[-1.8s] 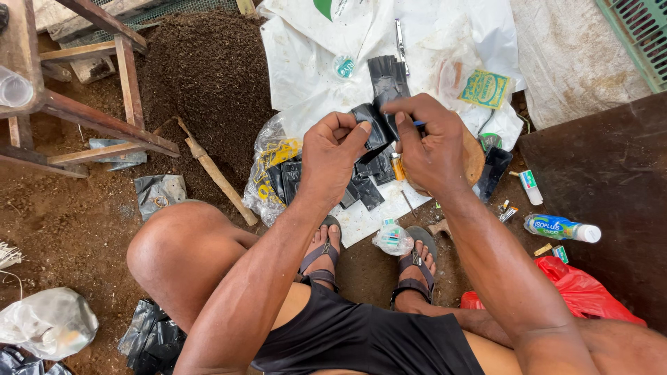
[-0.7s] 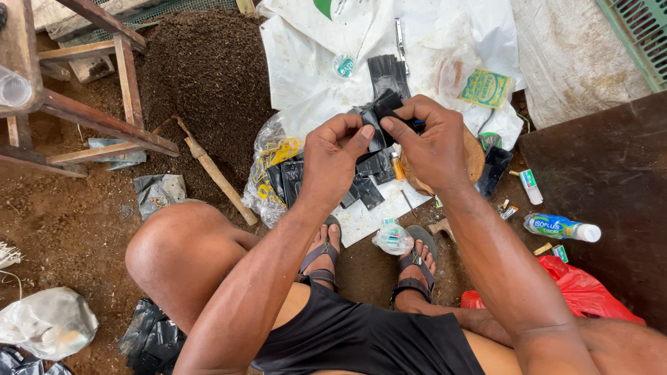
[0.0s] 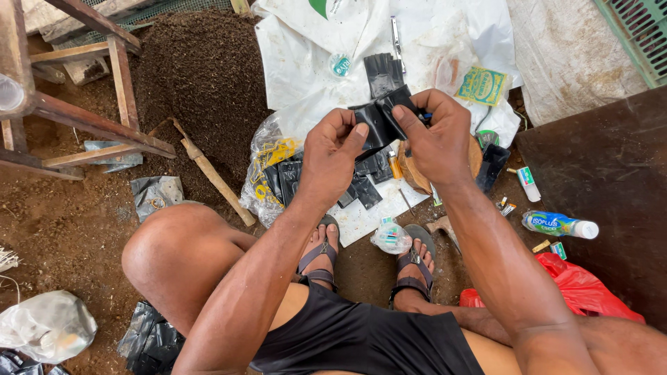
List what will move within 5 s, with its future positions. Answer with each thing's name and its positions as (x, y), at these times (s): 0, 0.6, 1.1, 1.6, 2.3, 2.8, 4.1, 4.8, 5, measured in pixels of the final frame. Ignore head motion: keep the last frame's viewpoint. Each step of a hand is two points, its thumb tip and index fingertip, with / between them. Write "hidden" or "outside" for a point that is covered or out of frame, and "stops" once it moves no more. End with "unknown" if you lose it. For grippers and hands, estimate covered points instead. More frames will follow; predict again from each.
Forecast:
stack of black plastic polybags: (384, 119) (378, 123) (378, 123) (379, 127) (376, 126) (375, 130) (375, 126) (375, 133) (376, 132)
small blue stapler: (424, 118) (417, 121) (410, 125) (419, 119) (415, 122) stops
right hand: (393, 108)/(399, 111) (380, 131)/(386, 121) (374, 142)/(383, 125) (389, 114)/(393, 114) (380, 128)/(387, 122) (376, 128)/(385, 122) (383, 122)/(386, 120) (382, 126)/(390, 124) (385, 117)/(390, 116)

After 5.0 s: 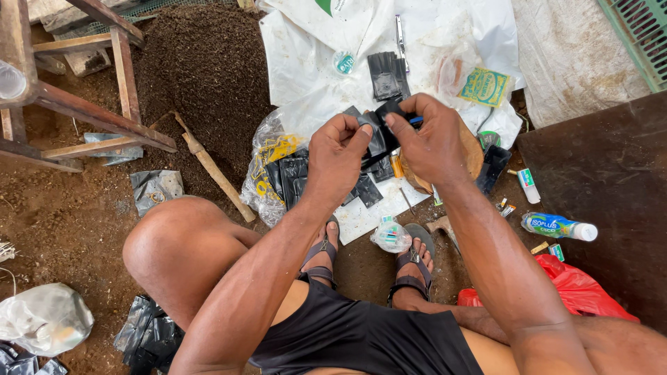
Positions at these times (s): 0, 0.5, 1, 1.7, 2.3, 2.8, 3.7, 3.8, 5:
right hand: (388, 115)/(394, 115) (378, 135)/(388, 123) (386, 121)/(388, 122) (383, 125)/(390, 124) (394, 114)/(401, 115) (379, 137)/(389, 125) (385, 123)/(390, 124) (386, 122)/(391, 123) (384, 128)/(391, 122)

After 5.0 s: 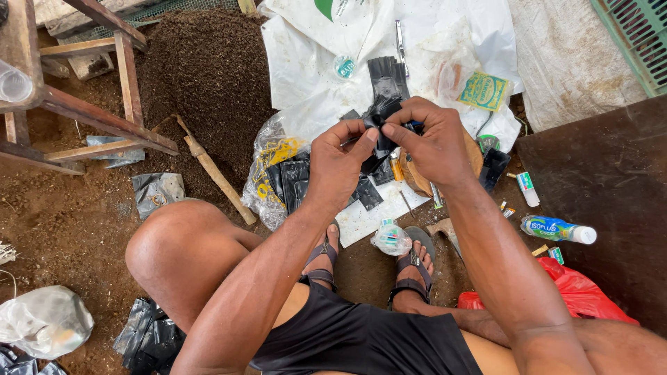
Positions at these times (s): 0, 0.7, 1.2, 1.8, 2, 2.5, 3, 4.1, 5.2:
small blue stapler: (414, 127) (414, 128) (418, 125) (414, 127) (412, 127) (412, 129) (417, 127) (409, 130) (406, 156)
right hand: (384, 131)/(391, 126) (384, 132)/(392, 129) (397, 123)/(392, 114) (387, 131)/(391, 131) (381, 136)/(386, 128) (384, 129)/(390, 130) (395, 123)/(391, 116) (381, 137)/(388, 130) (393, 127)/(393, 126)

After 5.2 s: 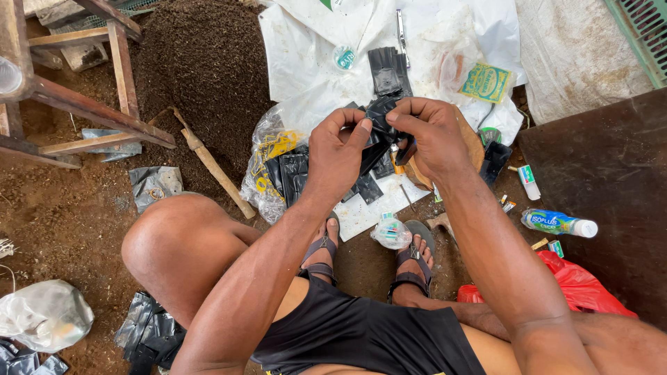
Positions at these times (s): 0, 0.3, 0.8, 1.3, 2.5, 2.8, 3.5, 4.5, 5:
stack of black plastic polybags: (379, 125) (378, 125) (381, 118) (381, 128) (390, 104) (388, 107) (394, 114) stops
small blue stapler: (405, 149) (403, 149) (416, 116) (423, 118) (416, 149) hidden hidden (433, 112) (432, 119)
left hand: (368, 123)/(368, 124) (363, 120)/(367, 115) (362, 118)/(358, 110) (333, 103)/(355, 110) (377, 130)/(385, 129) (351, 111)/(375, 135) (382, 142)/(366, 113) (378, 154)/(387, 113) (373, 121)/(384, 126)
right hand: (392, 119)/(392, 118) (385, 120)/(385, 116) (390, 113)/(395, 112) (392, 125)/(396, 93) (404, 103)/(397, 104) (400, 112)/(402, 77) (404, 98)/(404, 98) (400, 109)/(413, 119) (398, 129)/(411, 127)

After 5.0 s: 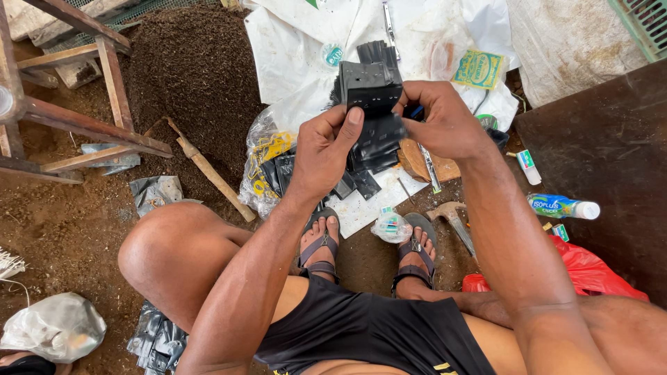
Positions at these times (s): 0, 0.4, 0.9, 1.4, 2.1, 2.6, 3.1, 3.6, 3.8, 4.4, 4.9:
stack of black plastic polybags: (373, 110) (371, 119) (366, 111) (353, 90) (339, 92) (339, 96) (341, 89) (320, 82) (312, 84) (320, 91) (294, 75)
small blue stapler: (414, 111) (419, 104) (413, 116) hidden hidden (408, 113) (415, 107) (392, 147) (383, 126) (390, 129) (380, 117)
left hand: (355, 118)/(368, 122) (371, 132)/(377, 119) (366, 126)/(368, 99) (344, 109)/(354, 84) (347, 113)/(350, 86) (343, 112)/(349, 87) (346, 126)/(350, 87) (323, 116)/(334, 76) (336, 131)/(324, 73) (366, 140)/(326, 73) (341, 123)/(300, 60)
right hand: (380, 124)/(395, 121) (387, 100)/(396, 108) (390, 90)/(401, 85) (374, 122)/(379, 121) (374, 122)/(375, 125) (378, 114)/(385, 117) (383, 105)/(391, 108) (377, 105)/(374, 113) (378, 137)/(371, 93) (370, 133)/(392, 87) (371, 113)/(372, 107)

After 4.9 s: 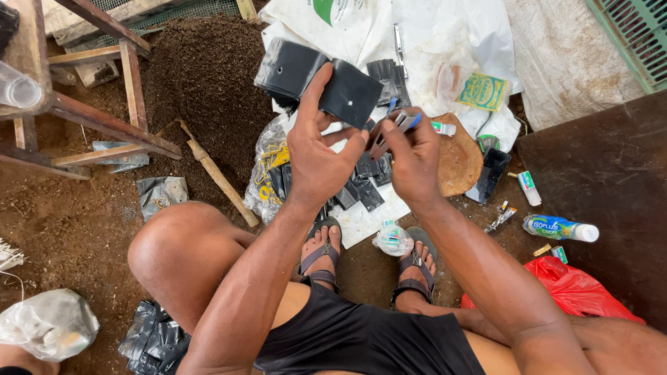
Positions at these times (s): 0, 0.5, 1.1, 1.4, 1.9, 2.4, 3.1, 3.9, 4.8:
stack of black plastic polybags: (319, 82) (321, 77) (329, 79) (318, 72) (322, 71) (331, 74) (340, 78) stops
small blue stapler: (396, 128) (403, 124) (417, 127) (387, 125) (385, 130) (384, 133) (379, 141) (379, 139) (393, 132)
left hand: (359, 131)/(326, 69) (326, 101)/(333, 73) (349, 108)/(347, 78) (343, 106)/(336, 66) (350, 124)/(342, 63) (355, 130)/(352, 66) (357, 134)/(360, 79) stops
right hand: (388, 124)/(389, 119) (390, 132)/(388, 118) (373, 136)/(395, 122) (377, 134)/(381, 120) (377, 136)/(382, 127) (381, 145)/(395, 108) (385, 143)/(372, 112) (383, 142)/(374, 111) (403, 131)/(390, 113)

